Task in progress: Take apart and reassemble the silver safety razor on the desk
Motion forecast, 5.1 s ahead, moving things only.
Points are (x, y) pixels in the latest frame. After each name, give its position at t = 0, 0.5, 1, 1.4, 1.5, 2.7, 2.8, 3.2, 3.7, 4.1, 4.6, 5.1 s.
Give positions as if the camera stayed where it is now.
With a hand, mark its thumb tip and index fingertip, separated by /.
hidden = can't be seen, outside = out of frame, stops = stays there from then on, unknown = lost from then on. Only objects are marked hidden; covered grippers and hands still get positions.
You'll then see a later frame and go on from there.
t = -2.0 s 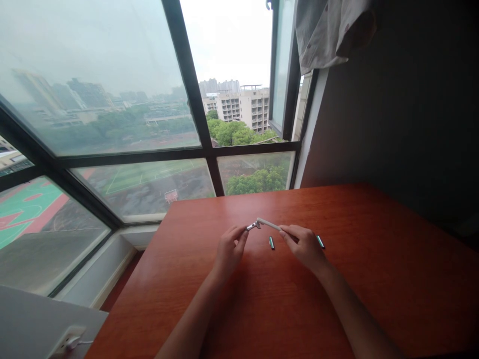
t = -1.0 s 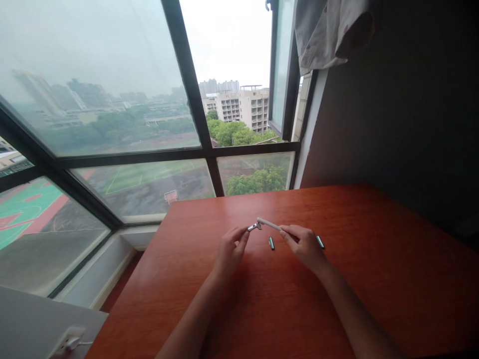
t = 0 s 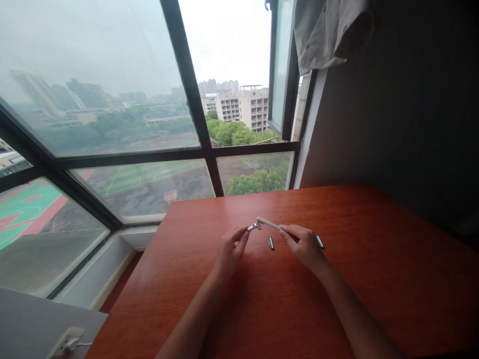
right hand: (282, 232)/(276, 231) (282, 232)/(276, 231) (282, 232)/(276, 230) (282, 232)/(276, 231) (282, 232)/(276, 231) (282, 233)/(275, 231) (282, 232)/(276, 230) (279, 235)/(272, 233) (275, 236)/(269, 235) (276, 234)/(271, 231) (275, 234)/(269, 234) (273, 236)/(266, 234)

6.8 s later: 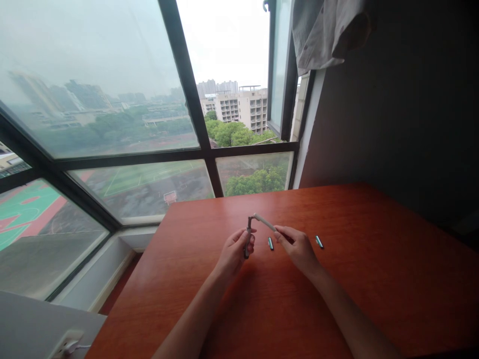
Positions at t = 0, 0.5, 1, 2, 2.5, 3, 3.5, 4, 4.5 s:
left hand: (250, 232)/(256, 232) (250, 232)/(255, 230) (250, 232)/(253, 228) (253, 232)/(258, 233) (252, 232)/(257, 231) (250, 233)/(254, 229) (248, 231)/(250, 227) stops

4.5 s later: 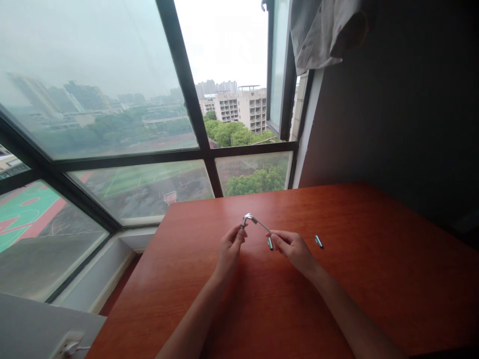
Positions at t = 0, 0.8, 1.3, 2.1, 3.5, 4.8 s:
left hand: (246, 231)/(248, 224) (248, 231)/(252, 226) (250, 231)/(254, 229) stops

